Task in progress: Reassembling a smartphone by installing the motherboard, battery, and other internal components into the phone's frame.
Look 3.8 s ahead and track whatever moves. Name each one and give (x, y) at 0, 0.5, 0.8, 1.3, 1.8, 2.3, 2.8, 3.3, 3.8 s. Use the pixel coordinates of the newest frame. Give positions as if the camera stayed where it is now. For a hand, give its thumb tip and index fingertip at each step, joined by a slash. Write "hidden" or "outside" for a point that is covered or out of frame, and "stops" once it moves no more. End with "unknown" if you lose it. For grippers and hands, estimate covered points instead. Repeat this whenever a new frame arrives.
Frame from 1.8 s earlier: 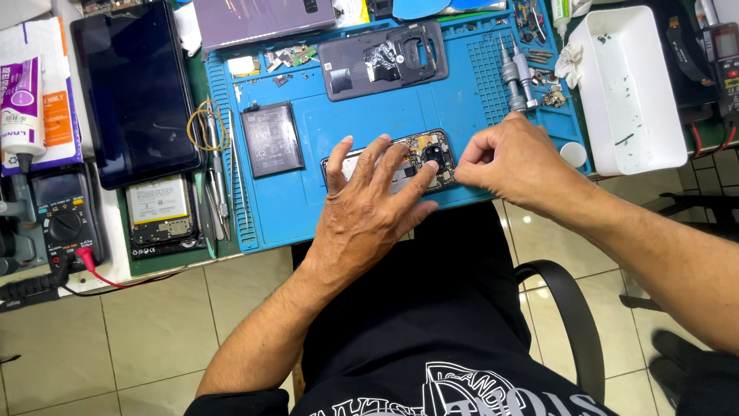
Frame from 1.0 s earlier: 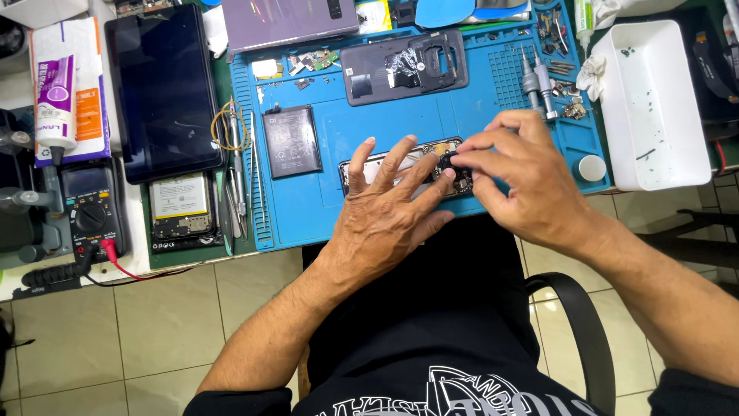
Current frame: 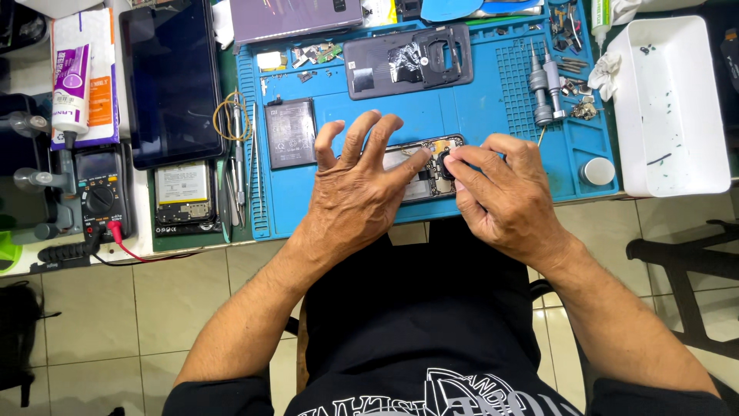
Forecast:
left hand: (399, 164)/(427, 152) (402, 162)/(429, 151) (408, 175)/(427, 169) (412, 174)/(433, 170) (408, 171)/(430, 168) (358, 179)/(381, 156) (354, 194)/(368, 165) (313, 196)/(326, 166) (381, 187)/(384, 164)
right hand: (461, 176)/(448, 162) (464, 172)/(451, 160) (465, 175)/(448, 160) (468, 170)/(451, 159) (466, 170)/(450, 161) (445, 166)/(447, 161) (426, 179)/(417, 162) (421, 178)/(426, 172) (415, 171)/(416, 174)

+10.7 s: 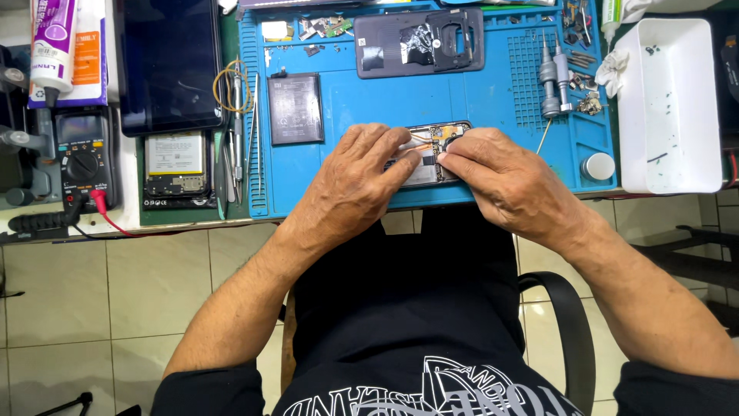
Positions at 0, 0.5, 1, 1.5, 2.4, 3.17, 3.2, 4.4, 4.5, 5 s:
left hand: (400, 158)/(411, 155) (401, 155)/(410, 146) (399, 154)/(403, 147) (372, 185)/(386, 157) (458, 220)/(424, 156) (433, 192)/(416, 156) (432, 191)/(416, 157) (439, 198)/(418, 167) stops
right hand: (464, 169)/(442, 159) (463, 168)/(439, 157) (466, 167)/(442, 157) (465, 172)/(440, 158) (454, 182)/(439, 156) (464, 173)/(434, 159) (463, 173)/(434, 159) stops

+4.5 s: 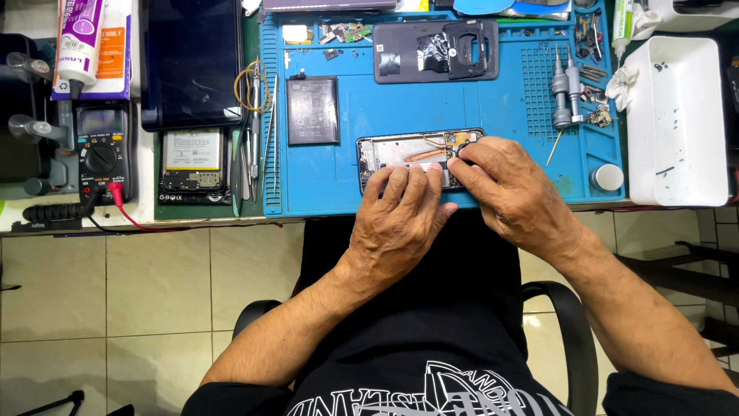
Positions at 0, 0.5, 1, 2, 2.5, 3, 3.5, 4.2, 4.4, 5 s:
left hand: (453, 200)/(435, 168) (457, 204)/(436, 168) (459, 205)/(434, 167) (456, 211)/(432, 165) (452, 209)/(429, 162) (408, 186)/(418, 148) (348, 153)/(346, 119) (342, 108)/(287, 81) (335, 123)/(307, 69) (331, 139)/(304, 101)

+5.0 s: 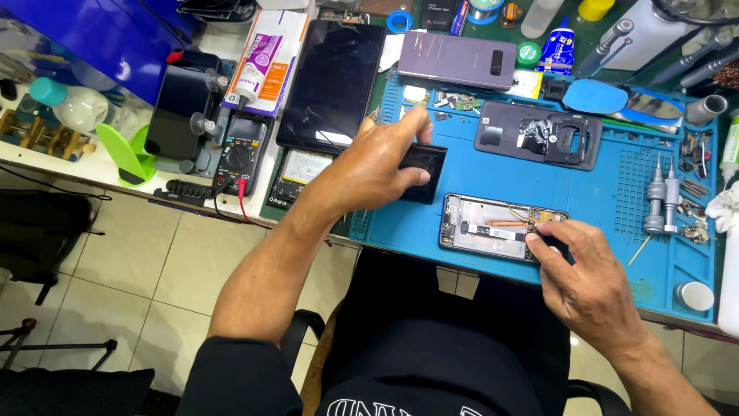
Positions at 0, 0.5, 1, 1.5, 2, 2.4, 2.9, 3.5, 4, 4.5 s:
black phone battery: (419, 172) (420, 185) (464, 211) (463, 205) (463, 213) (476, 220) (493, 222) (504, 225) stops
left hand: (429, 188)/(418, 154) (422, 189)/(413, 168) (462, 205)/(457, 190) (448, 240)/(459, 193) (444, 238)/(456, 203) (456, 243)/(473, 219) (473, 246)/(489, 223) (477, 247)/(501, 221) (476, 248)/(501, 224) (522, 274)/(517, 231)
right hand: (547, 256)/(531, 237) (548, 252)/(531, 236) (547, 250)/(533, 234) (557, 247)/(534, 237) stops

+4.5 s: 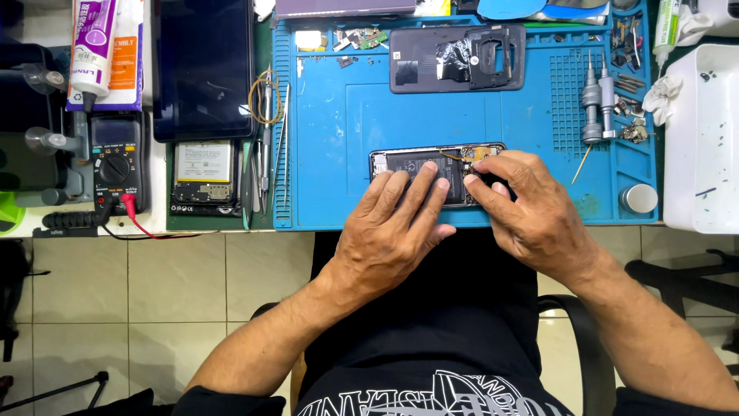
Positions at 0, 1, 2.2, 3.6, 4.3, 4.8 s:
left hand: (459, 230)/(446, 183) (470, 221)/(448, 171) (471, 205)/(462, 160) (482, 196)/(466, 160) (462, 194)/(460, 161) (464, 198)/(469, 162)
right hand: (493, 189)/(471, 178) (502, 189)/(472, 179) stops

